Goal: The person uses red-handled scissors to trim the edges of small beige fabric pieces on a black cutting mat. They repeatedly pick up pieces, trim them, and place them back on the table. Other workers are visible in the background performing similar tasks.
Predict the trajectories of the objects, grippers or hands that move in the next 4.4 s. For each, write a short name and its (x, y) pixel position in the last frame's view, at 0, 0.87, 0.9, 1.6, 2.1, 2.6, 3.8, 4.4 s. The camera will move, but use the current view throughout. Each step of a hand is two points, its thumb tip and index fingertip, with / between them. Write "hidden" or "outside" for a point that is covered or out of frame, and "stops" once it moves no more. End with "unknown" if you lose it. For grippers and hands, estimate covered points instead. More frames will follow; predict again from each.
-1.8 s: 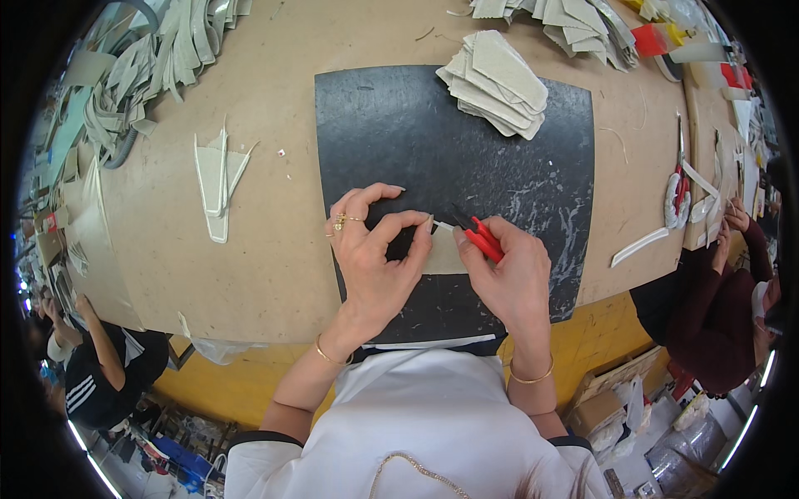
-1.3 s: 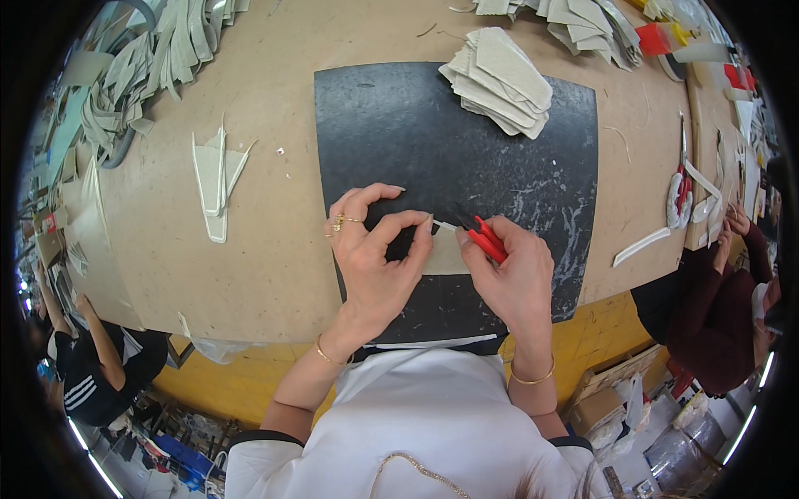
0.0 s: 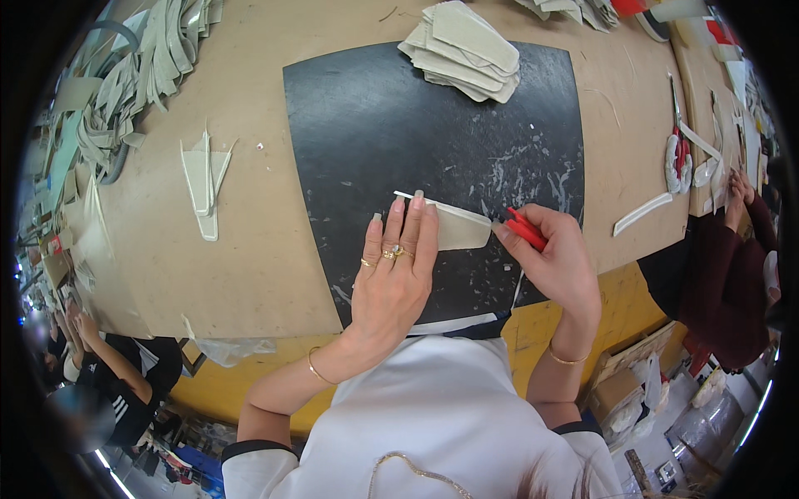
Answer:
red-handled thread snips: (523, 228) (513, 227) (513, 227) (501, 185) (510, 226) (487, 268) (480, 261) (480, 260)
beige tapered fabric piece: (447, 227) (439, 232) (440, 232) (449, 234) (467, 234) (467, 234) (443, 240) (442, 240)
long thin white tape: (492, 223) (484, 226) (485, 225) (524, 265) (523, 287) (486, 217) stops
left hand: (413, 250)/(423, 208) (421, 254)/(463, 217) (425, 254)/(470, 219) (411, 253)/(453, 207) (433, 248)/(467, 206) (430, 246)/(465, 204) (480, 208)/(475, 199) (474, 202)/(475, 196)
right hand: (500, 229)/(520, 245) (498, 233)/(519, 245) (498, 233)/(519, 244) (490, 196)/(513, 198) (506, 235)/(506, 214) (499, 249)/(488, 228) (507, 253)/(486, 221) (500, 247)/(486, 221)

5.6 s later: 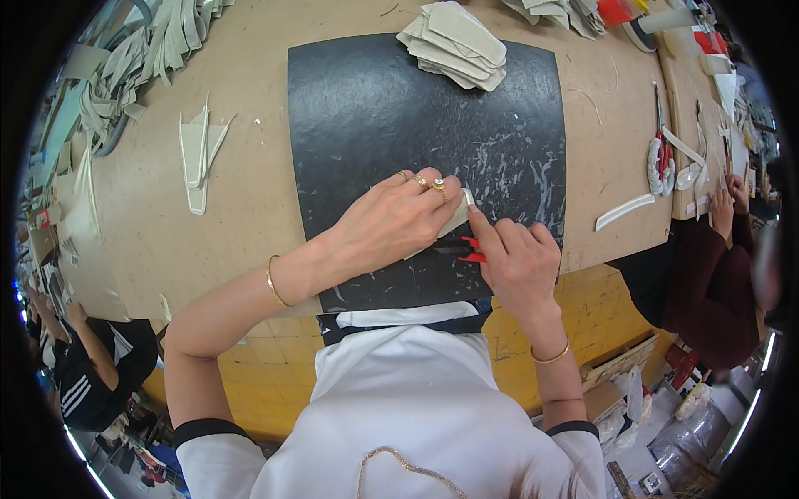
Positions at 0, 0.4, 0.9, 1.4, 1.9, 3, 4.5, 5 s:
red-handled thread snips: (468, 249) (465, 249) (466, 266) (522, 255) (526, 205) (465, 198) (486, 202) (461, 177)
beige tapered fabric piece: (449, 221) (448, 221) (435, 227) (426, 223) (418, 236) (424, 243) (413, 234) (419, 214)
long thin white tape: (469, 200) (470, 199) (471, 204) (471, 212) (467, 210) (477, 275) (442, 196) (482, 263)
left hand: (429, 217)/(456, 191) (427, 217)/(455, 192) (426, 213)/(459, 194) (424, 225)/(417, 183) (416, 238)/(414, 202) (404, 245)/(419, 212) (404, 230)/(418, 199) (407, 222)/(398, 181)
right hand: (487, 236)/(474, 210) (487, 236)/(474, 211) (482, 268)/(475, 216) (500, 253)/(506, 228) (496, 207)/(522, 199) (435, 196)/(459, 207) (457, 199)/(484, 209) (437, 182)/(449, 167)

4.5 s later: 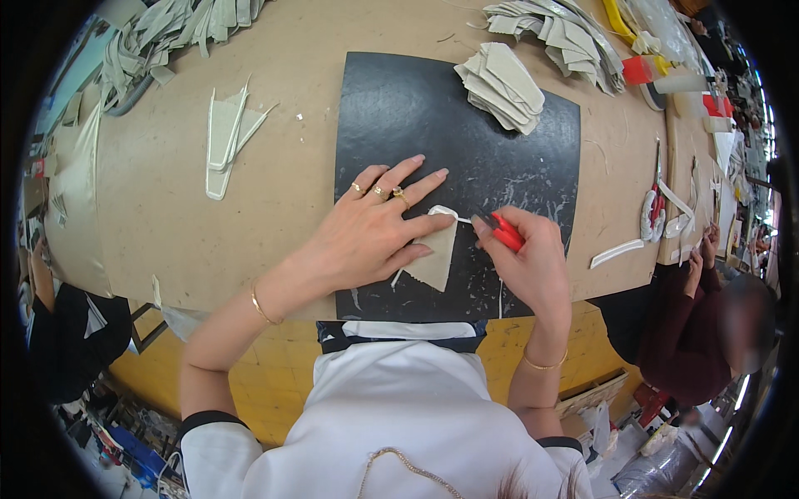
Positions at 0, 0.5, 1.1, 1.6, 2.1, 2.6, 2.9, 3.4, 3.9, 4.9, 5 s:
red-handled thread snips: (504, 232) (486, 206) (458, 269) (453, 269) (446, 272) (649, 303) (568, 251) (490, 243) (482, 230) (523, 259) (520, 260)
beige tapered fabric piece: (433, 253) (442, 234) (439, 234) (437, 233) (430, 231) (429, 224) (434, 228) (428, 227) (426, 228) (430, 234) (430, 235)
long thin white tape: (466, 221) (495, 287) (488, 306) (489, 308) (444, 208) (539, 260) (510, 255) (466, 227) (450, 219) (480, 243) (477, 245)
left hand: (425, 248)/(443, 220) (429, 241)/(427, 201) (427, 244)/(428, 202) unknown
right hand: (480, 226)/(501, 238) (464, 208)/(476, 195) (471, 244)/(454, 214) (470, 242)/(454, 214) (466, 250)/(445, 214) (626, 294)/(625, 291) (535, 246)/(548, 232) (484, 249)/(489, 236) (472, 236)/(490, 242) (496, 252)/(504, 268) (495, 253)/(503, 269)

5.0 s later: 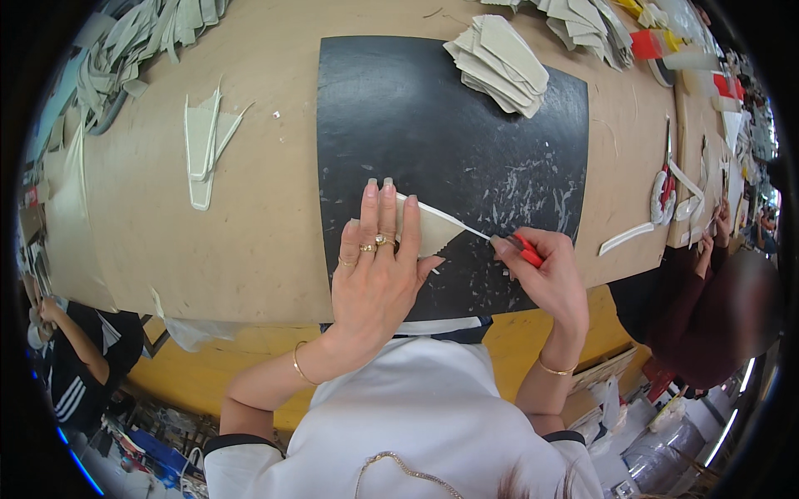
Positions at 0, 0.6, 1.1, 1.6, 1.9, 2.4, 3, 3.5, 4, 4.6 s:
red-handled thread snips: (526, 251) (512, 251) (503, 247) (568, 260) (650, 237) (461, 187) (462, 190) (519, 176) (445, 147) (517, 174)
beige tapered fabric piece: (428, 228) (412, 227) (408, 224) (393, 212) (394, 218) (366, 203) (371, 203) (334, 207) (208, 170) (208, 170)
long thin white tape: (479, 235) (469, 237) (462, 233) (496, 237) (540, 216) (600, 166) stops
left hand: (428, 257)/(407, 199) (433, 277)/(435, 216) (432, 284)/(452, 225) (445, 290)/(451, 221) (451, 275)/(451, 206) (416, 235)/(384, 168) (418, 236)/(386, 171) (319, 214)/(307, 204) (385, 81)/(379, 45) (488, 83)/(483, 74)
right hand: (498, 244)/(507, 260) (493, 252)/(509, 261) (488, 250)/(505, 258) (544, 262)/(558, 274) (626, 232)/(635, 247) (461, 201)/(475, 171) (439, 185)/(448, 159) (509, 181)/(519, 147) (467, 155)/(466, 138) (534, 193)/(533, 173)

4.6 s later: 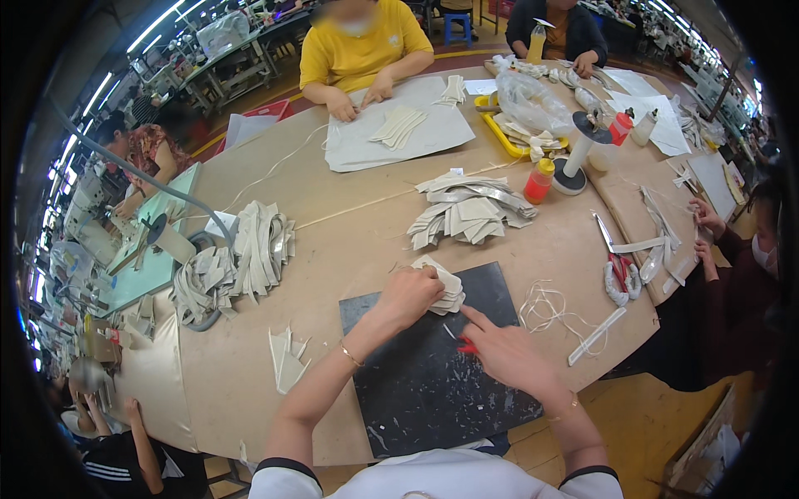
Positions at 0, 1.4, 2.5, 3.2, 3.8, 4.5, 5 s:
red-handled thread snips: (466, 344) (440, 342) (498, 357) (580, 375) (534, 424) (566, 416) (631, 456)
beige tapered fabric piece: hidden (399, 244) (416, 365) stops
long thin white tape: (547, 308) (547, 308) (450, 330) (466, 371) (458, 395) (487, 405) (403, 393)
left hand: (439, 295)/(437, 289) (378, 242)/(384, 237) (485, 382)/(483, 340) (439, 333)/(445, 334) (395, 325)/(405, 326) (321, 326)/(332, 320) (240, 303)/(248, 300)
right hand: (483, 351)/(476, 339) (461, 349)/(456, 339) (489, 360)/(490, 347) (541, 387)/(549, 377) (520, 424)/(529, 417) (559, 419)/(565, 415) (625, 452)/(631, 455)

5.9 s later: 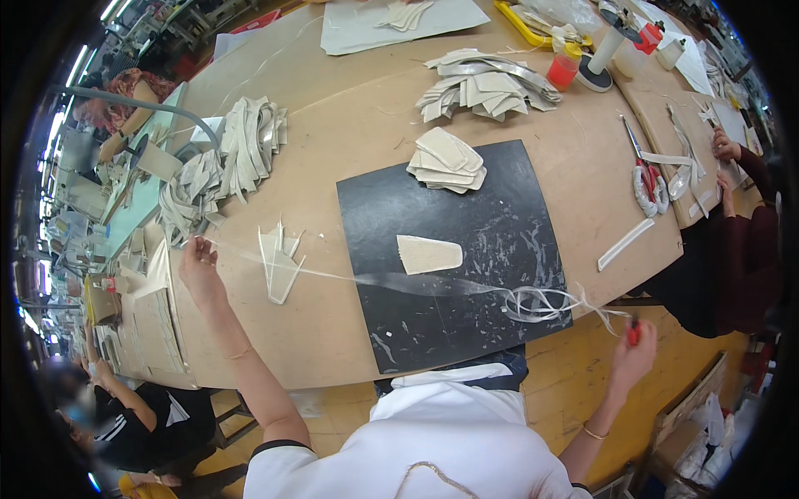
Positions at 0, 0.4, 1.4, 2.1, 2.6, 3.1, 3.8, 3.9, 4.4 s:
red-handled thread snips: (633, 331) (664, 381) hidden (664, 310) (561, 324) (742, 367) (541, 315) (501, 307) (484, 292)
long thin white tape: (512, 297) (439, 323) (384, 338) (404, 330) (487, 278) (540, 417) (485, 311) (449, 308) (431, 296)
left hand: (187, 237)/(195, 234) (212, 233)/(222, 230) (164, 202)/(169, 202) (372, 303)/(369, 291) (508, 332)/(509, 318) (466, 408)/(461, 399) (447, 317)/(436, 281) (439, 321)/(440, 291) (419, 299)/(428, 289)
right hand: (629, 330)/(635, 327) (673, 369)/(667, 371) (611, 426)/(612, 435) (650, 300)/(648, 305) (506, 319)/(508, 299) unknown

